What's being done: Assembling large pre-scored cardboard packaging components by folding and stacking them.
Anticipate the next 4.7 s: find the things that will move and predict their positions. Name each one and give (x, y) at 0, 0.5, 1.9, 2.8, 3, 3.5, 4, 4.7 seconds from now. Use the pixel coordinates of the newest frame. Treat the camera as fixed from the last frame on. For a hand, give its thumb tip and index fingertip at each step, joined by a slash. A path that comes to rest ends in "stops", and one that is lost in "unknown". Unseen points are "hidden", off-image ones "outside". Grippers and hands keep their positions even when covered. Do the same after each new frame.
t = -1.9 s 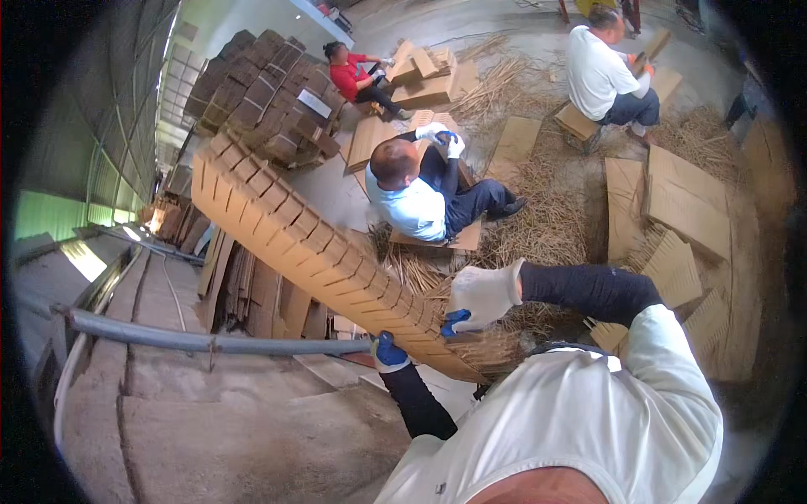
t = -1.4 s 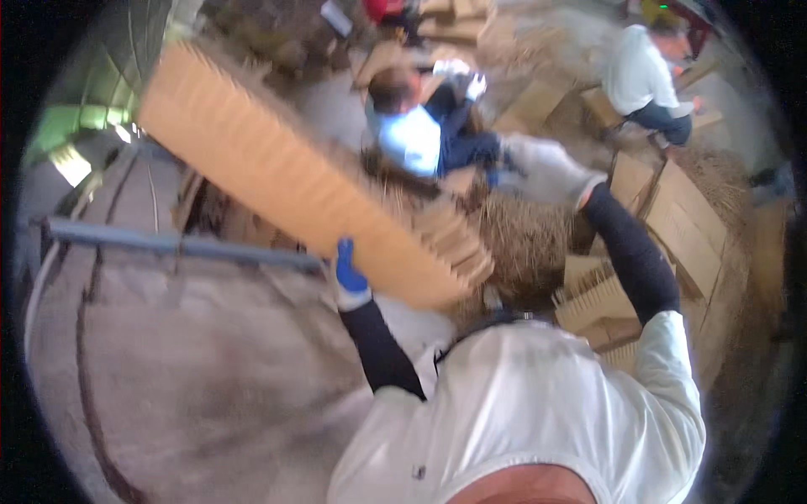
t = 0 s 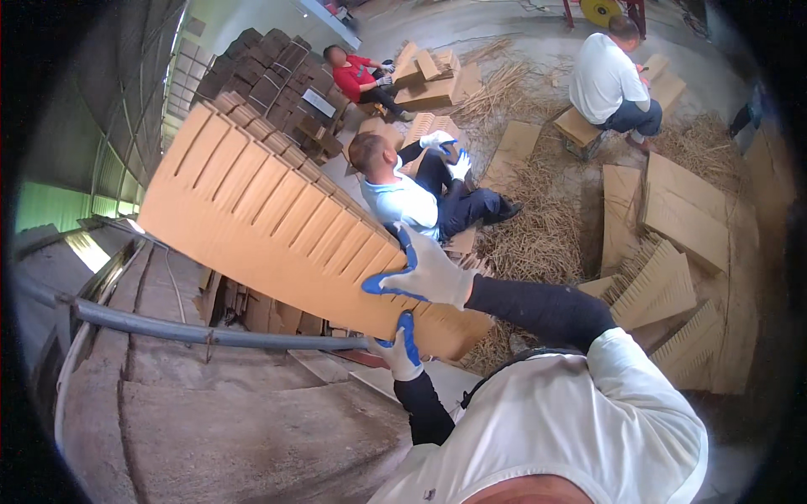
stack of slotted cardboard sheets: (315, 246) (310, 212) (294, 240) (307, 261) (298, 277) (314, 268) (308, 282) (354, 234)
left hand: (398, 321)/(368, 315) (408, 337)/(380, 325) (403, 353)/(373, 327) (407, 355)/(389, 326) (405, 339)/(390, 311) (393, 343)/(380, 315) (399, 329)/(397, 298) (403, 314)/(382, 295)
right hand: (374, 287)/(385, 231) (374, 263)/(384, 212) (442, 326)/(463, 282) (443, 327)/(464, 300) (432, 343)/(455, 313) (422, 319)/(444, 300) (411, 354)/(433, 328) (427, 280)/(450, 247)

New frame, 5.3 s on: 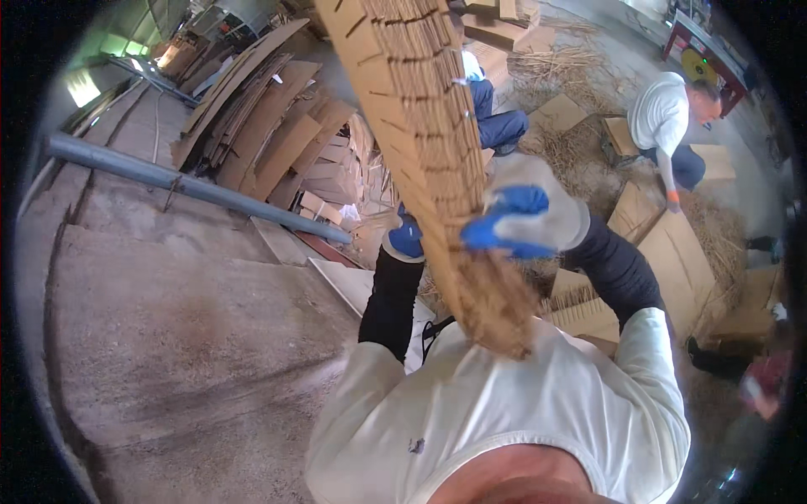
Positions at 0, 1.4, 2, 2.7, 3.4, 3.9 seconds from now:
stack of slotted cardboard sheets: (422, 132) (417, 132) (369, 132) (406, 135) (404, 135) (375, 127)
left hand: (411, 214)/(414, 170) (417, 214)/(408, 179) (374, 212)/(369, 180) (399, 219)/(391, 177) (394, 216)/(383, 175) (381, 206)/(366, 173)
right hand: (488, 232)/(494, 228) (487, 209)/(484, 197) (536, 160)/(520, 163) (473, 238)/(514, 217) (495, 229)/(525, 219) (491, 173)/(490, 144)

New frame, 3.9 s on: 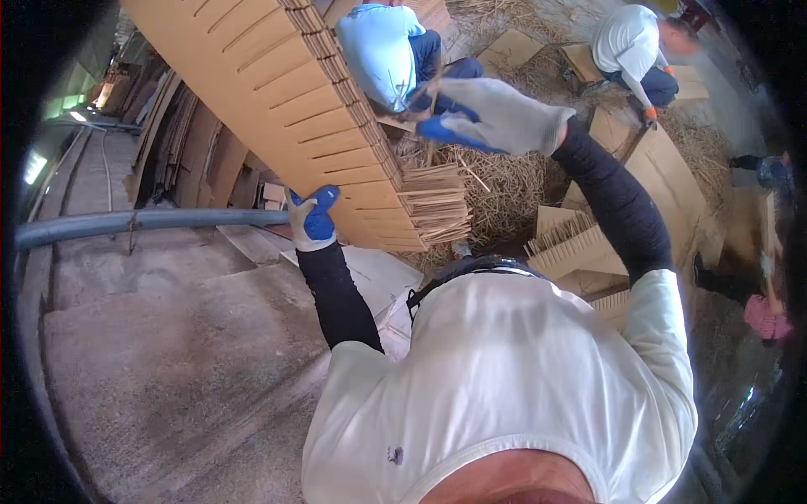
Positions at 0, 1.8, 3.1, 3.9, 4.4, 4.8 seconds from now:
stack of slotted cardboard sheets: (303, 107) (286, 121) (266, 143) (338, 133) (333, 125) (345, 126)
left hand: (328, 189)/(306, 158) (308, 196)/(295, 159) (277, 178)/(295, 151) (325, 187)/(323, 145) (316, 165)/(312, 130) (325, 158)/(322, 136)
right hand: (437, 128)/(431, 95) (429, 183)/(424, 149) (475, 224)/(488, 208) (457, 241)/(471, 211) (450, 212)/(470, 194) (458, 205)/(473, 196)

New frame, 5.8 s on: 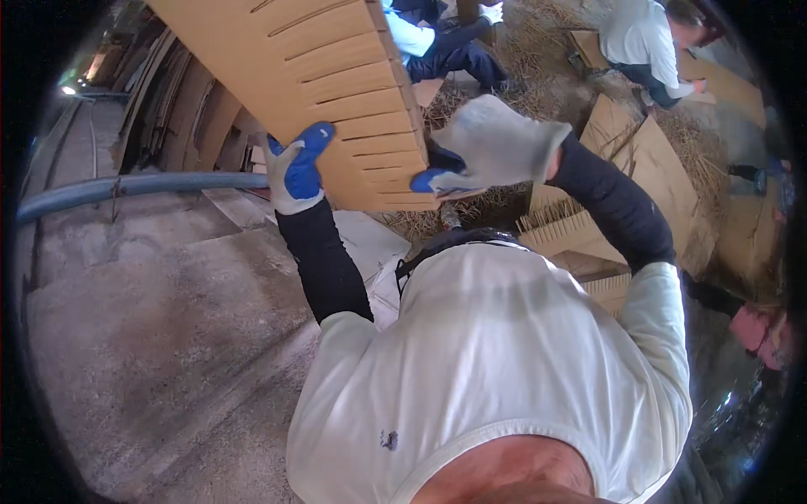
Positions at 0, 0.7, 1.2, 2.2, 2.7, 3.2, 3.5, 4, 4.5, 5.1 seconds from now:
stack of slotted cardboard sheets: (322, 69) (309, 78) (251, 96) (294, 84) (313, 90) (264, 92) (288, 80) (298, 108) (298, 95) (266, 96)
left hand: (314, 127)/(295, 96) (294, 117)/(286, 93) (250, 138)/(249, 114) (280, 132)/(268, 105) (293, 139)/(279, 102) (255, 141)/(238, 117) (283, 126)/(259, 101) (256, 156)/(270, 112) (256, 124)/(255, 91) (241, 144)/(230, 122)
right hand: (439, 186)/(456, 144) (440, 180)/(463, 169) (477, 115)/(491, 102) (454, 190)/(455, 136) (457, 214)/(460, 190) (499, 152)/(498, 119) (459, 192)/(462, 156) (459, 254)/(465, 232) (461, 213)/(474, 205) (499, 163)/(499, 158)

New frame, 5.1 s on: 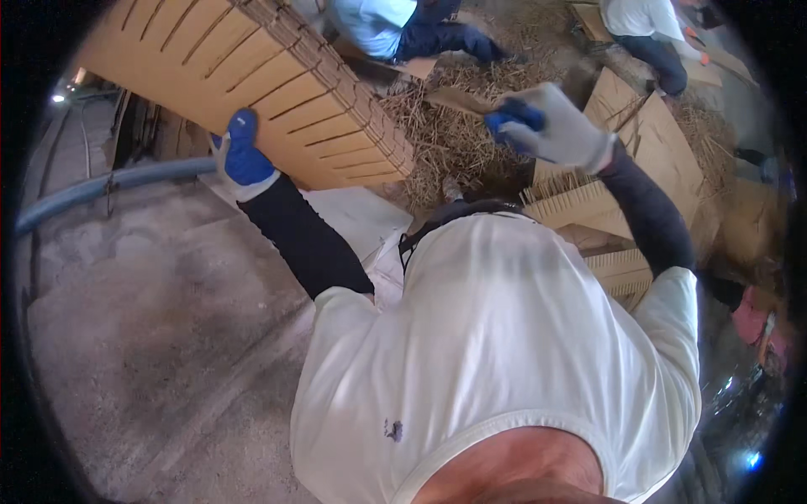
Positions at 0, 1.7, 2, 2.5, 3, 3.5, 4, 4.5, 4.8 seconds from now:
stack of slotted cardboard sheets: (252, 76) outside (556, 9) (612, 113) (619, 153) (630, 166) (637, 170) (651, 169) (659, 114)
left hand: (228, 126)/(217, 106) (419, 55)/(404, 28) (539, 46)/(533, 30) (554, 121)/(548, 77) (548, 151)/(550, 108) (558, 157)/(572, 118) (566, 162)/(584, 122) (576, 160)/(606, 109) (518, 90)/(550, 52)
right hand: (500, 132)/(500, 128) (577, 169)/(577, 160) (562, 168)/(581, 137) (608, 169)/(582, 151) (637, 183)/(623, 153) (635, 180)/(629, 178) (643, 192)/(632, 183) (645, 196)/(638, 182) (611, 111)/(624, 125)

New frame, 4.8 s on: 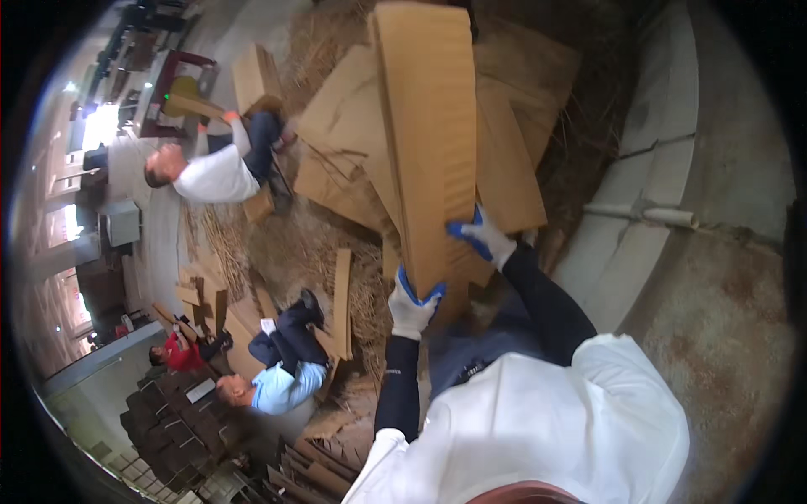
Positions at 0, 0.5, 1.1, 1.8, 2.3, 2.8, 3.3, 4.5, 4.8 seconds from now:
stack of slotted cardboard sheets: (432, 170) (391, 233) (378, 275) (383, 270) (463, 176) (475, 174) (473, 177) (477, 172) (472, 179)
left hand: (443, 287)/(405, 261) (381, 279)/(367, 265) (356, 257)/(370, 247) (394, 264)/(370, 259) (450, 165)/(442, 162) (472, 181)/(472, 184) (470, 179)/(468, 184) (470, 175)/(467, 179) (472, 183)/(465, 187)
right hand: (452, 225)/(450, 201) (391, 270)/(393, 246) (410, 242)/(405, 226) (422, 236)/(417, 223) (476, 201)/(479, 190) (480, 176)/(487, 174) (477, 175)/(483, 176) (489, 195)/(500, 189) (502, 191)/(510, 187)

